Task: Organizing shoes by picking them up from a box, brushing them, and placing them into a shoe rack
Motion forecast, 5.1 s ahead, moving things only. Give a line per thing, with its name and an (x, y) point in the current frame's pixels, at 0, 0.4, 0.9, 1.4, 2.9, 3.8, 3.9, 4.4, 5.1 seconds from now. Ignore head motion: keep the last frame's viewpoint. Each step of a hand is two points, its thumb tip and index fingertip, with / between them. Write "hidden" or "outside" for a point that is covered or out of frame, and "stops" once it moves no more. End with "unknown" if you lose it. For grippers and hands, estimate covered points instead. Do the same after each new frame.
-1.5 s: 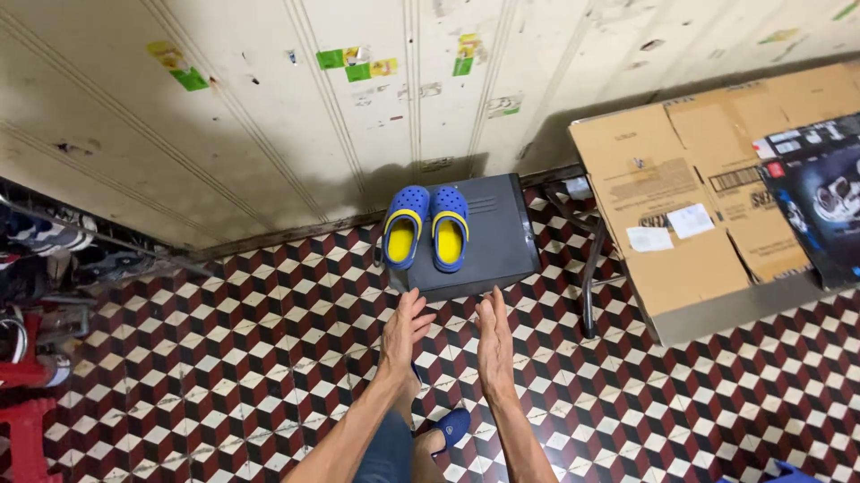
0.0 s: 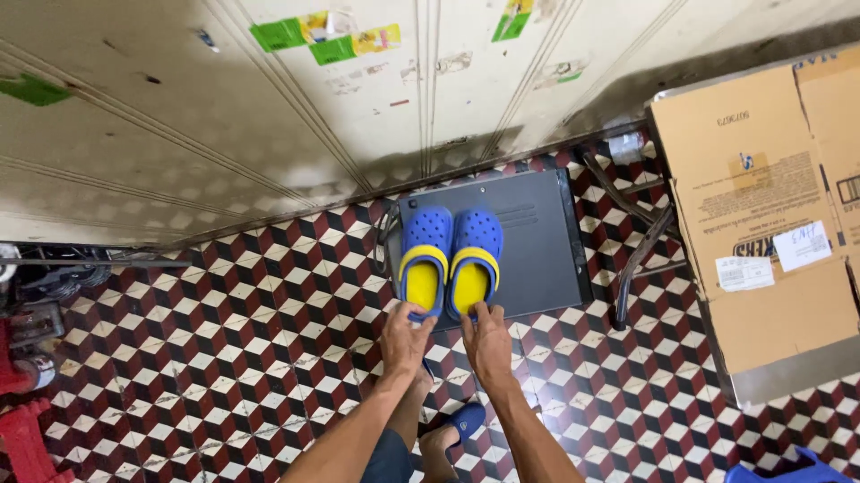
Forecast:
blue and yellow clog (left shoe): (425, 264) (448, 273) (662, 378) outside outside outside stops
blue and yellow clog (right shoe): (473, 264) (499, 284) (780, 449) outside outside outside outside outside outside
left hand: (437, 320)/(425, 316) (449, 331)/(438, 327) (667, 481)/(655, 471) outside outside outside outside outside outside
right hand: (462, 319)/(472, 314) (479, 340)/(486, 336) outside outside outside outside outside outside outside

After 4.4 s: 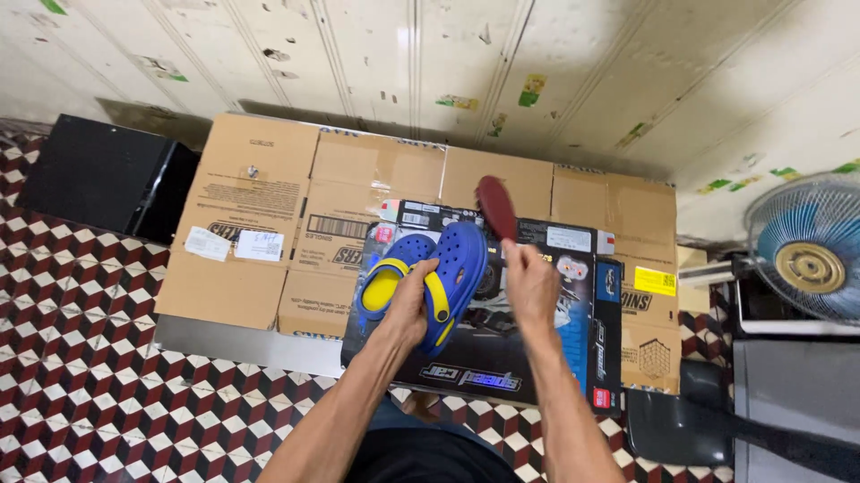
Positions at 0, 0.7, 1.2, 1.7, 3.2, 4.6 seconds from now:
blue and yellow clog (left shoe): (394, 274) (394, 274) (394, 274) (394, 274) (412, 261) (396, 227)
blue and yellow clog (right shoe): (453, 282) (405, 241) (392, 239) (441, 249) (447, 290) (447, 290)
red brush with black bristles: (501, 220) (486, 210) (459, 227) (423, 249) (476, 287) (412, 223)
left hand: (442, 256)/(443, 268) (439, 258)/(431, 276) (442, 273)/(429, 284) (448, 295)/(441, 298) (403, 242)/(402, 263) (419, 259)/(399, 276)
right hand: (505, 243)/(514, 268) (489, 246)/(488, 271) (464, 258)/(467, 277) (437, 276)/(453, 291) (484, 311)/(481, 336) (419, 256)/(426, 272)

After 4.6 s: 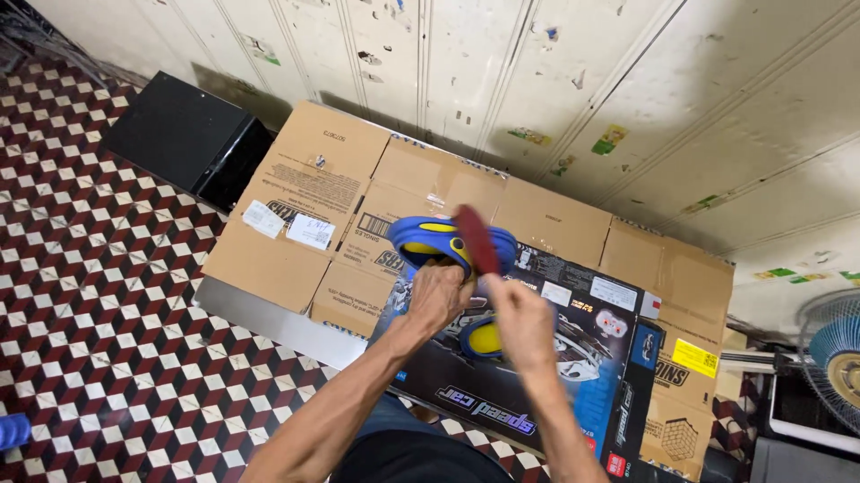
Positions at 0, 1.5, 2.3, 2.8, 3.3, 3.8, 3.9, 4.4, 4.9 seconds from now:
blue and yellow clog (left shoe): (450, 244) (496, 257) (439, 257) (224, 318) outside outside outside outside outside
blue and yellow clog (right shoe): (488, 335) (525, 333) (482, 315) (353, 296) (147, 336) outside outside outside outside
red brush with black bristles: (480, 250) (580, 378) (580, 378) hidden hidden hidden hidden hidden hidden
left hand: (477, 284)/(454, 296) (449, 306)/(446, 283) (424, 306)/(420, 288) (288, 349)/(272, 327) (42, 442)/(54, 420) outside outside outside outside
right hand: (487, 285)/(489, 300) (511, 346)/(519, 365) (477, 350)/(480, 348) (374, 334)/(379, 337) (180, 364)/(201, 347) outside outside outside outside

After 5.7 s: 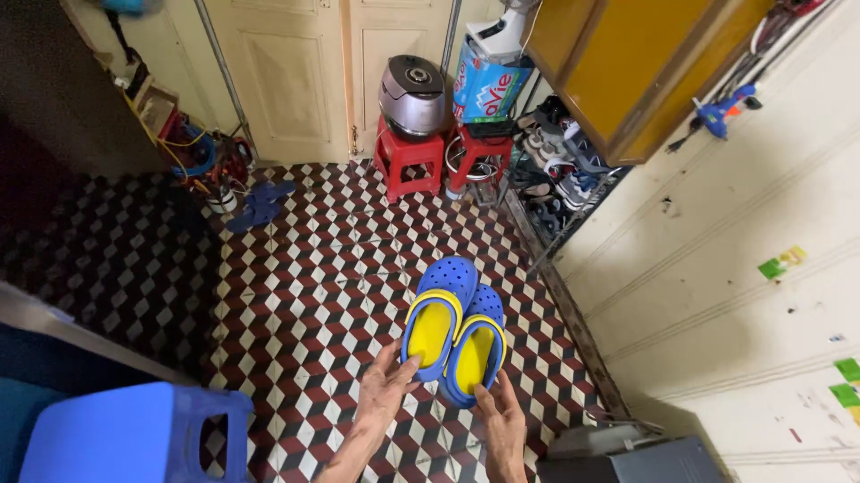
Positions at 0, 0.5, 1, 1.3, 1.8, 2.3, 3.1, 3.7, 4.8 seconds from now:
blue and yellow clog (left shoe): (438, 317) (413, 219) (435, 146) (435, 117) (424, 86) (420, 64) (474, 38) (526, 67) (540, 63)
blue and yellow clog (right shoe): (474, 346) (442, 245) (457, 169) (454, 138) (439, 110) (432, 97) (478, 78) (524, 99) (536, 84)
left hand: (418, 358)/(407, 338) (392, 253)/(382, 244) (414, 171)/(406, 173) (417, 139)/(410, 141) (405, 106)/(404, 112) (399, 80)/(400, 90) (458, 49)/(453, 59) (513, 77)/(512, 74) (504, 107)/(510, 100)
right hand: (478, 383)/(500, 372) (441, 273)/(462, 272) (455, 191)/(472, 201) (452, 158)/(467, 167) (436, 127)/(453, 140) (424, 113)/(441, 127) (471, 90)/(481, 97) (515, 105)/(522, 111) (504, 114)/(519, 128)

